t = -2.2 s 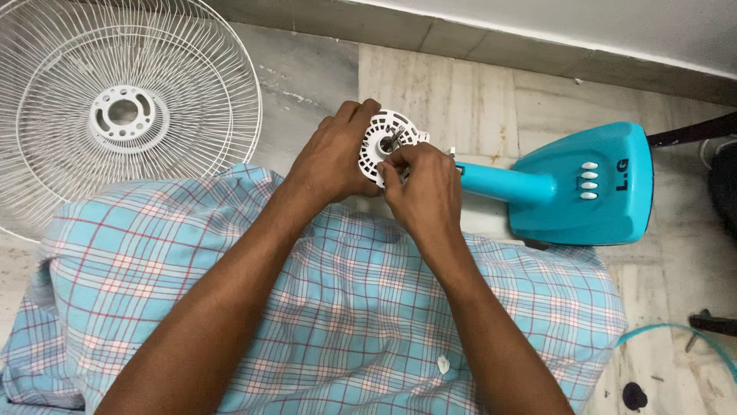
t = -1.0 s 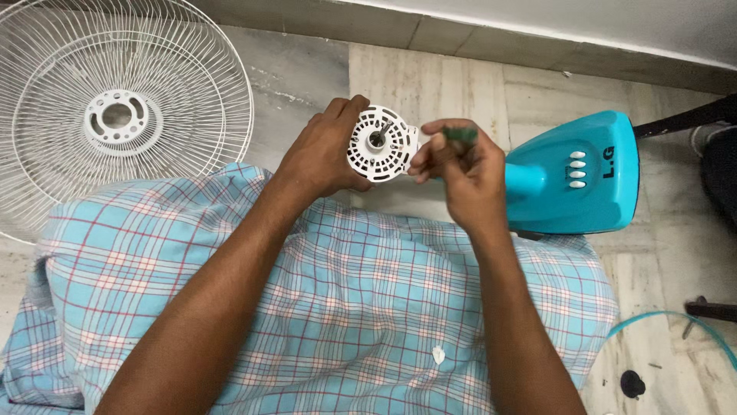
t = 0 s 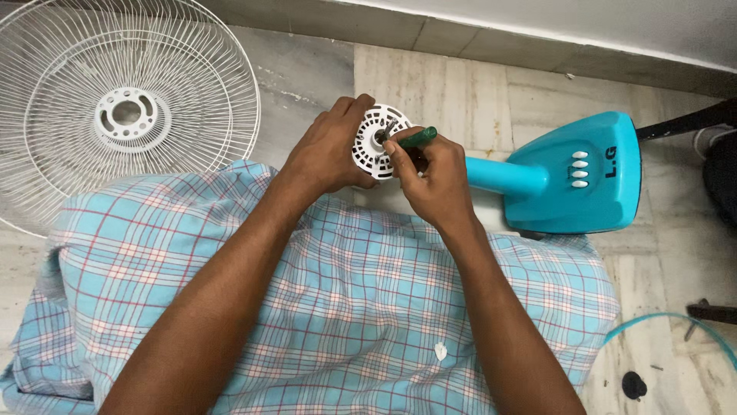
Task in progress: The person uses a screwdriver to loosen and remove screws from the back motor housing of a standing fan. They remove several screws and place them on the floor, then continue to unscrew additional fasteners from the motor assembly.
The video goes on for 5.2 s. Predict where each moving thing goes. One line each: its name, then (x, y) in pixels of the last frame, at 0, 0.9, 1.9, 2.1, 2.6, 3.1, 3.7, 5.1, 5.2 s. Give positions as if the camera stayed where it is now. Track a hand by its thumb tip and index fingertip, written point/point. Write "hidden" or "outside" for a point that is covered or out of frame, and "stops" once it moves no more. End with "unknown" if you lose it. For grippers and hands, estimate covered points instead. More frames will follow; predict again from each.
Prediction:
green-handled screwdriver: (412, 141) (408, 142) (416, 140) (416, 140) (407, 145) (410, 143) (393, 154) (402, 151) (404, 151)
right hand: (390, 145)/(391, 145) (387, 147)/(390, 145) (392, 145)/(392, 146) (390, 146)/(391, 146) (384, 150)/(387, 147) (387, 149)/(389, 148) (381, 164)/(389, 159) (383, 163)/(389, 159) (390, 158)/(394, 156)

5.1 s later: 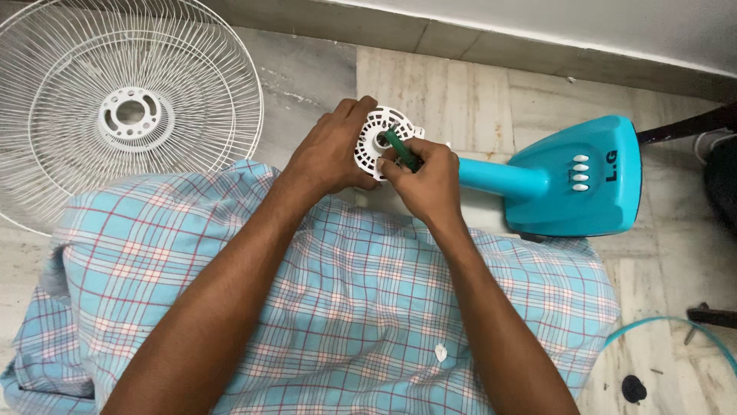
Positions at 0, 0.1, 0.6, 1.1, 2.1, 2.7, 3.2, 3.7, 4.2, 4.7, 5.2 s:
green-handled screwdriver: (403, 151) (405, 151) (436, 134) (425, 141) (421, 144) (413, 150) (409, 153) (409, 150) (404, 150) (400, 137) (405, 129)
right hand: (385, 163)/(390, 159) (392, 158)/(396, 156) (417, 135)/(407, 134) (406, 141)/(402, 143) (403, 144)/(400, 145) (396, 150)/(394, 151) (389, 154)/(390, 151) (389, 152)/(390, 150) (384, 152)/(388, 148) (379, 144)/(397, 155) (382, 134)/(403, 149)

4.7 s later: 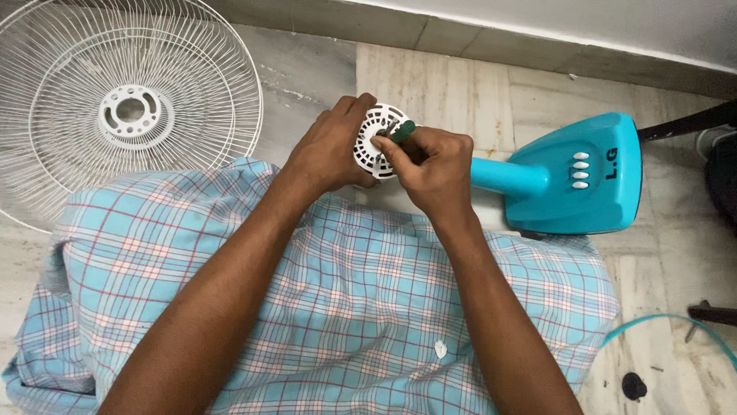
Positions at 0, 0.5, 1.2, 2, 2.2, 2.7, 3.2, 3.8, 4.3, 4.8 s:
green-handled screwdriver: (400, 134) (404, 126) (394, 140) (396, 124) (402, 122) (396, 121) (389, 119) (392, 116) (389, 119) (396, 119)
left hand: (371, 189)/(373, 104) (371, 191)/(373, 106) (373, 190)/(374, 101) (416, 144)/(409, 88) (421, 136)/(410, 116) (403, 126)/(410, 115) (393, 127)/(392, 100) (394, 124)/(401, 112) (405, 131)/(394, 111) (403, 130)/(411, 110)
right hand: (378, 141)/(396, 152) (381, 131)/(403, 146) (368, 130)/(402, 156) (385, 141)/(403, 150) (388, 144)/(402, 154) (389, 141)/(389, 128) (387, 138)/(385, 129) (386, 138)/(388, 111) (386, 135)/(393, 118) (383, 134)/(385, 119)

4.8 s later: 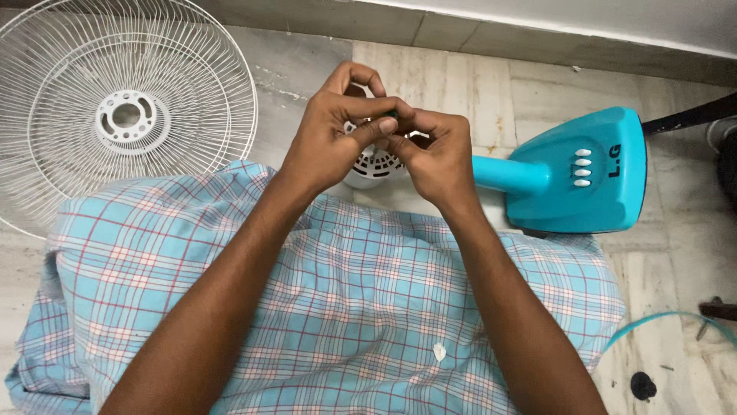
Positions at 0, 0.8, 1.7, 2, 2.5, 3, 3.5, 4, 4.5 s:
green-handled screwdriver: (389, 116) (380, 118) (394, 119) (467, 97) (665, 169) outside (666, 346) (650, 342) outside
small metal screw: (373, 159) (373, 156) (370, 154) (424, 125) (599, 177) (729, 322) hidden hidden hidden
left hand: (396, 127)/(404, 106) (382, 121)/(400, 103) (392, 126)/(401, 103) (420, 119)/(424, 82) (599, 185)/(608, 169) (725, 325)/(732, 317) (644, 349)/(636, 326) (645, 346)/(635, 324) outside
right hand: (376, 132)/(378, 116) (381, 139)/(379, 125) (376, 131)/(386, 125) (449, 104)/(454, 97) (657, 165)/(647, 162) outside (652, 348)/(660, 346) (643, 343)/(649, 343) outside

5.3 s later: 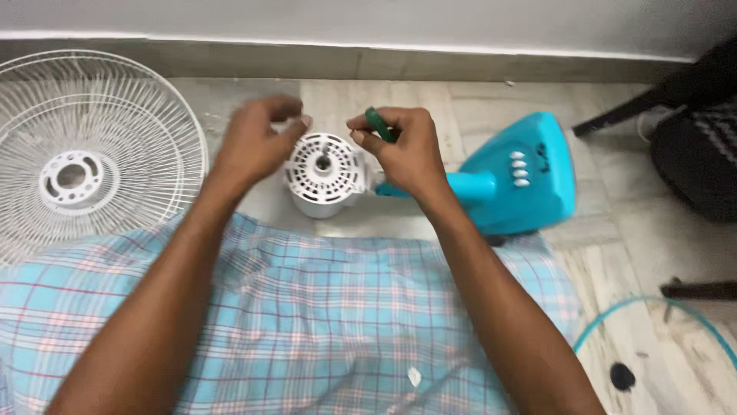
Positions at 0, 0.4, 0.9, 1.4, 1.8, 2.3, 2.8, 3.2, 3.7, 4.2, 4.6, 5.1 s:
green-handled screwdriver: (380, 127) (363, 138) (355, 144) (345, 159) (355, 148) (366, 108) (356, 116) (354, 117) (355, 119) (355, 122) stops
left hand: (310, 118)/(303, 105) (326, 136)/(333, 141) (329, 142)/(335, 145) (330, 142)/(338, 144) (329, 141)/(335, 141) (328, 139)/(336, 142) (330, 139)/(336, 142) (331, 139)/(336, 141) (329, 139)/(335, 142) (329, 140)/(335, 142) stops
right hand: (355, 134)/(353, 124) (345, 142)/(343, 135) (355, 150)/(343, 141) (357, 163)/(337, 152) (360, 162)/(337, 143) (358, 111)/(356, 111) (346, 122)/(346, 122) (345, 125)/(346, 125) (344, 128)/(344, 126) (345, 130)/(342, 128) (336, 131)/(340, 123) (324, 130)/(350, 127)

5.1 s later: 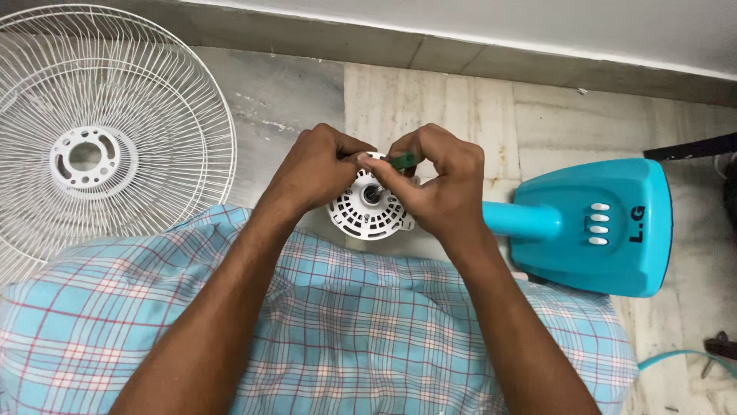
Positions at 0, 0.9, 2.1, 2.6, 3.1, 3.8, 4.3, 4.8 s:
green-handled screwdriver: (401, 161) (398, 126) (386, 127) (382, 139) (382, 125) (381, 128) (380, 130) (376, 141)
left hand: (362, 166)/(371, 158) (376, 162)/(378, 138) (388, 142)/(383, 124) (373, 151)/(383, 141) (380, 136)/(372, 128) (373, 146)/(376, 131) (376, 141)/(374, 134) (355, 152)/(371, 114)
right hand: (366, 165)/(398, 162) (364, 149)/(390, 141) (384, 129)/(378, 113) (399, 133)/(378, 116) (377, 126)/(388, 116) (386, 133)/(377, 114) (367, 139)/(377, 122) (377, 141)/(372, 127)

